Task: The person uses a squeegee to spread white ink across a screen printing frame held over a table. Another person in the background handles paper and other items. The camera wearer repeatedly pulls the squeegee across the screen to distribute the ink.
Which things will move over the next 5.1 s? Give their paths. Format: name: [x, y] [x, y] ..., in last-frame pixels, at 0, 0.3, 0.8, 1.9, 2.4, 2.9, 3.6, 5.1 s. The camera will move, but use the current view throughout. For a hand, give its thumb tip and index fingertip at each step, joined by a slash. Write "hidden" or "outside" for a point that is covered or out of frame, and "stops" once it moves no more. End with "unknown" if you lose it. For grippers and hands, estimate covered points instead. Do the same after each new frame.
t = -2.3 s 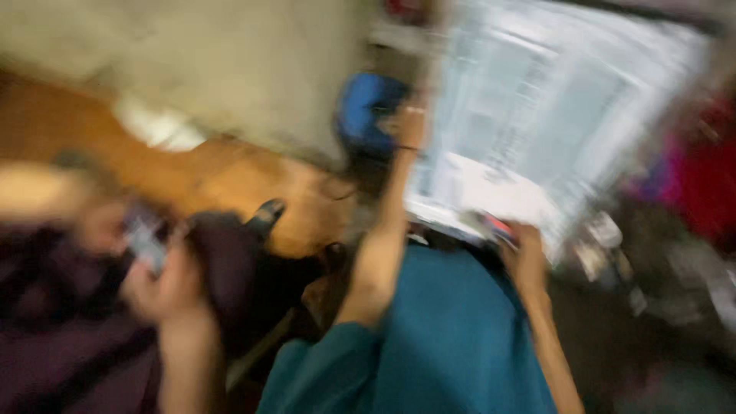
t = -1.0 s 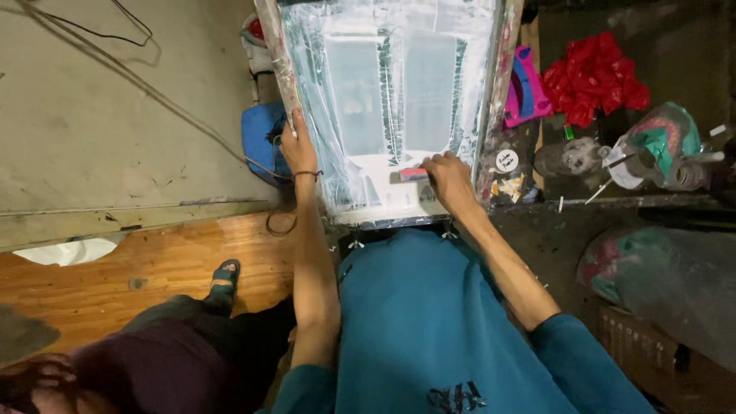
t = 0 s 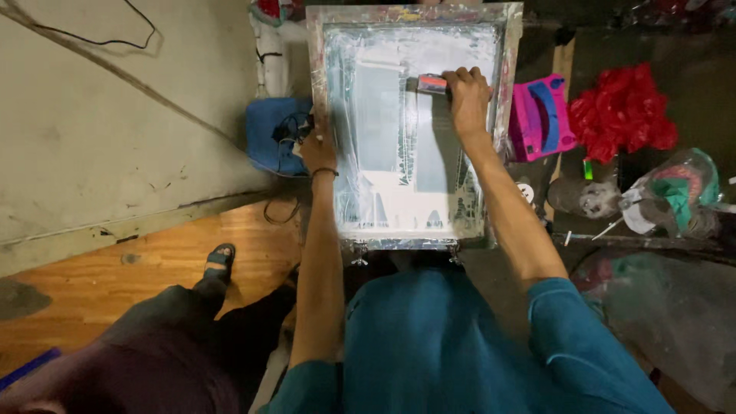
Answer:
small red and black squeegee: [438, 85] [430, 155] [381, 167] [373, 78] [383, 174] [442, 215] [436, 206] [441, 203]
wooden screen printing frame: [411, 131] [408, 125] [427, 124] [422, 125] [418, 123] [422, 121] [420, 134] [415, 135]
left hand: [324, 119]/[326, 131] [322, 114]/[327, 129] [320, 123]/[327, 130] [327, 117]/[336, 132] [326, 112]/[332, 129] [312, 121]/[322, 131] [307, 119]/[316, 119] [308, 117]/[315, 123]
right hand: [446, 82]/[442, 75] [436, 152]/[432, 151] [390, 170]/[389, 170] [392, 84]/[377, 70] [396, 180]/[386, 170] [440, 226]/[440, 207] [439, 218]/[436, 201] [448, 216]/[441, 196]

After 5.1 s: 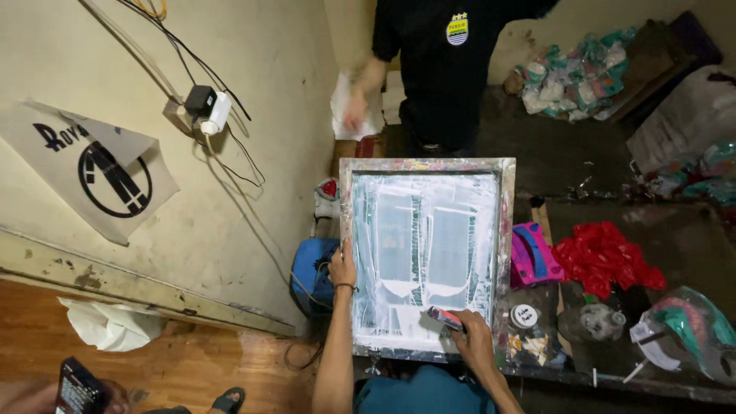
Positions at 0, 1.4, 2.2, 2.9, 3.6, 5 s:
small red and black squeegee: [449, 320] [471, 301] [447, 225] [464, 302] [461, 316] [434, 298]
left hand: [345, 241]/[349, 251] [348, 243]/[352, 255] [351, 243]/[354, 253] [346, 244]/[350, 253] [339, 255]/[344, 263] [359, 242]/[359, 259]
right hand: [457, 334]/[448, 313] [467, 310]/[469, 296] [459, 226]/[452, 219] [465, 313]/[461, 293] [462, 329]/[459, 306] [445, 305]/[434, 294]

